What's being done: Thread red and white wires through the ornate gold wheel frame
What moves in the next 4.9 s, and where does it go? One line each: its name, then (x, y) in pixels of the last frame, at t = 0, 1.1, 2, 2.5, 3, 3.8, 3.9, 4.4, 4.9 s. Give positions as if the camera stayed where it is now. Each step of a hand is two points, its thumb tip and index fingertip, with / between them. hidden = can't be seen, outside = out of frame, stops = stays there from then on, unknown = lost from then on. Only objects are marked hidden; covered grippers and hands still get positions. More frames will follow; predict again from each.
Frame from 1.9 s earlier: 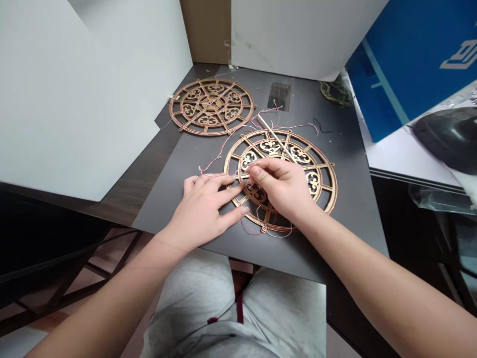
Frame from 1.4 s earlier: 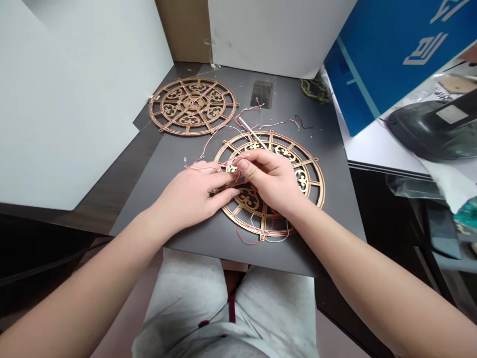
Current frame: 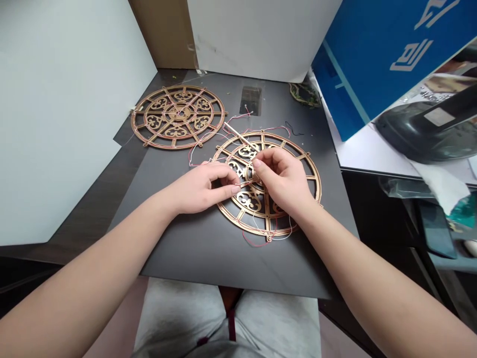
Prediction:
red and white wires: (244, 179) (241, 178) (247, 177) (248, 175) (242, 174) (241, 173) (241, 172) (235, 170) (222, 160)
left hand: (240, 191)/(236, 191) (242, 188)/(235, 192) (242, 186)/(236, 185) (242, 189)/(235, 187) (240, 185)/(235, 186) (241, 182)/(235, 184) (241, 182)/(235, 184) (243, 175)/(232, 177) (222, 148)/(214, 152)
right hand: (252, 164)/(254, 166) (252, 171)/(244, 178) (271, 171)/(271, 165) (255, 176)/(252, 174) (246, 179)/(243, 171) stops

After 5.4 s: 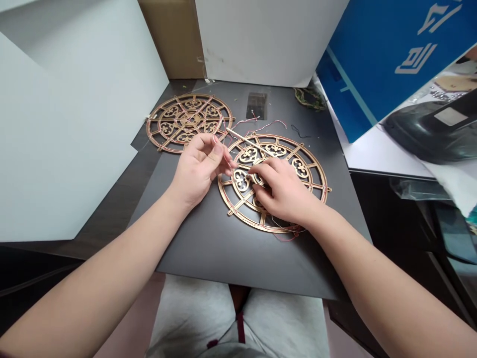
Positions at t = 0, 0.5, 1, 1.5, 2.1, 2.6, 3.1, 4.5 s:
ornate gold wheel frame: (273, 180) (271, 182) (272, 183) (273, 183) (274, 184) (275, 185) (277, 186) (278, 192)
red and white wires: (227, 155) (229, 155) (235, 166) (236, 169) (233, 173) (234, 172) (234, 171) (244, 167)
left hand: (230, 145)/(220, 148) (234, 155)/(229, 155) (233, 189)/(243, 166) (234, 200)/(244, 175) (234, 201)/(247, 177) (236, 202)/(242, 184) (238, 202)/(239, 191) (244, 178)/(239, 180)
right hand: (258, 186)/(249, 175) (234, 184)/(234, 186) (239, 183)/(238, 188) (239, 183)/(239, 188) (233, 182)/(229, 188) (235, 181)/(233, 187) (233, 178)/(232, 186) (256, 179)/(253, 179)

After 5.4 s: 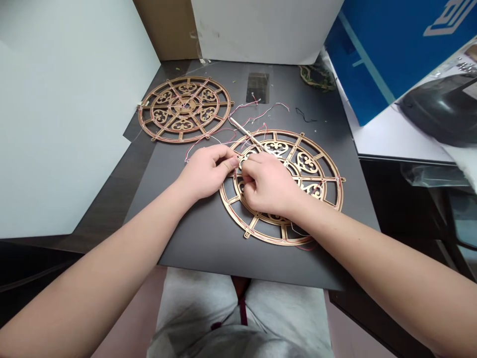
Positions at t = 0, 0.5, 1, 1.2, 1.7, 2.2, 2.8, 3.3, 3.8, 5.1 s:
ornate gold wheel frame: (282, 183) (277, 186) (276, 186) (276, 186) (274, 187) (272, 188) (288, 193) stops
red and white wires: (239, 155) (233, 149) (229, 144) (225, 142) (226, 140) (235, 145) (243, 157) (245, 157) (245, 157) (256, 144)
left hand: (239, 159)/(235, 165) (237, 150)/(230, 156) (237, 142)/(228, 151) (232, 134)/(226, 144) (231, 132)/(231, 138) (234, 156)/(236, 138) (241, 192)/(248, 167) (243, 197)/(250, 166) (243, 196)/(250, 165) (244, 197)/(249, 162)
right hand: (248, 185)/(249, 185) (246, 188)/(247, 187) (247, 188)/(247, 187) (246, 189)/(247, 188) (242, 170)/(237, 161) (238, 161)/(237, 168) (248, 173)/(249, 178) (250, 171)/(249, 176) (251, 172)/(249, 176) (253, 153)/(254, 158)

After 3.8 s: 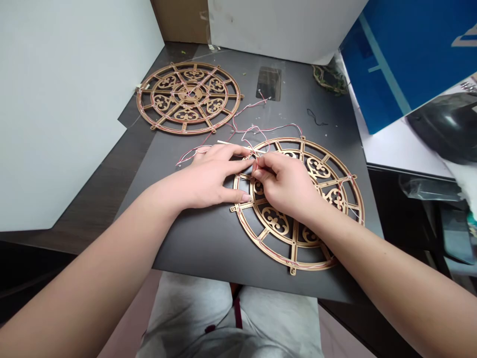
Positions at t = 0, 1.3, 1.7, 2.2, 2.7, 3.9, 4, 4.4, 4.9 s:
red and white wires: (255, 157) (269, 144) (275, 140) (267, 146) (269, 139) (253, 148) (261, 149) stops
left hand: (249, 198)/(258, 166) (251, 200)/(257, 162) (253, 195)/(255, 168) (223, 157)/(220, 160) (177, 143)/(167, 104) (265, 158)/(258, 156) (266, 159)/(257, 156) (262, 161)/(258, 157) (261, 159)/(260, 157)
right hand: (260, 173)/(258, 178) (265, 153)/(266, 159) (274, 140)/(278, 151) (272, 145)/(276, 155) (272, 143)/(274, 153) (251, 167)/(254, 172) (252, 164)/(252, 168) (254, 161)/(252, 167) (255, 161)/(254, 166)

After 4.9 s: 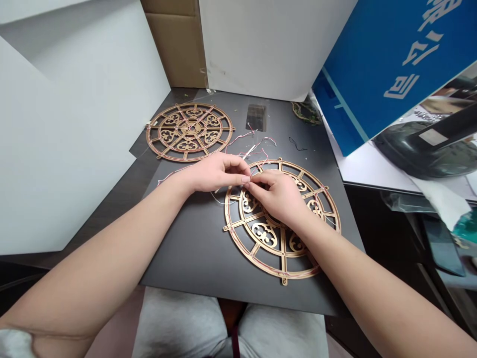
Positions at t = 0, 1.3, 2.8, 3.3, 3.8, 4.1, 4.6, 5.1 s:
left hand: (250, 182)/(250, 179) (244, 201)/(250, 187) (244, 201)/(253, 182) (246, 195)/(253, 182) (248, 184)/(250, 180) (251, 183)/(252, 177) (252, 181)/(253, 178) (254, 181)/(252, 181)
right hand: (245, 183)/(245, 187) (251, 178)/(253, 183) (253, 177)/(256, 182) (252, 176)/(255, 184) (249, 176)/(251, 183) (250, 176)/(250, 180) (252, 174)/(250, 179) (257, 169)/(255, 173)

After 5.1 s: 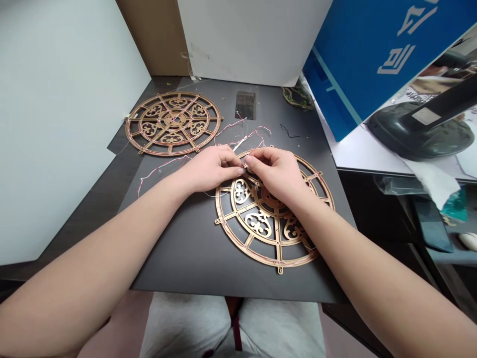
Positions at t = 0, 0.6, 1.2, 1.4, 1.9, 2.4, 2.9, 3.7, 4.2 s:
red and white wires: (243, 161) (242, 160) (243, 160) (243, 159) (243, 160) (241, 158) (237, 150) (231, 146) (227, 143)
left hand: (244, 172)/(243, 173) (241, 169)/(236, 172) (241, 166)/(239, 169) (241, 166)/(240, 168) (240, 166)/(242, 167) (240, 164)/(241, 167) (241, 154)/(238, 157) (239, 145)/(234, 148) (228, 137)/(228, 143)
right hand: (246, 159)/(245, 163) (246, 161)/(242, 164) (247, 163)/(243, 167) (254, 168)/(246, 166) (237, 180)/(245, 174) (237, 180)/(243, 173) (237, 181)/(245, 177) stops

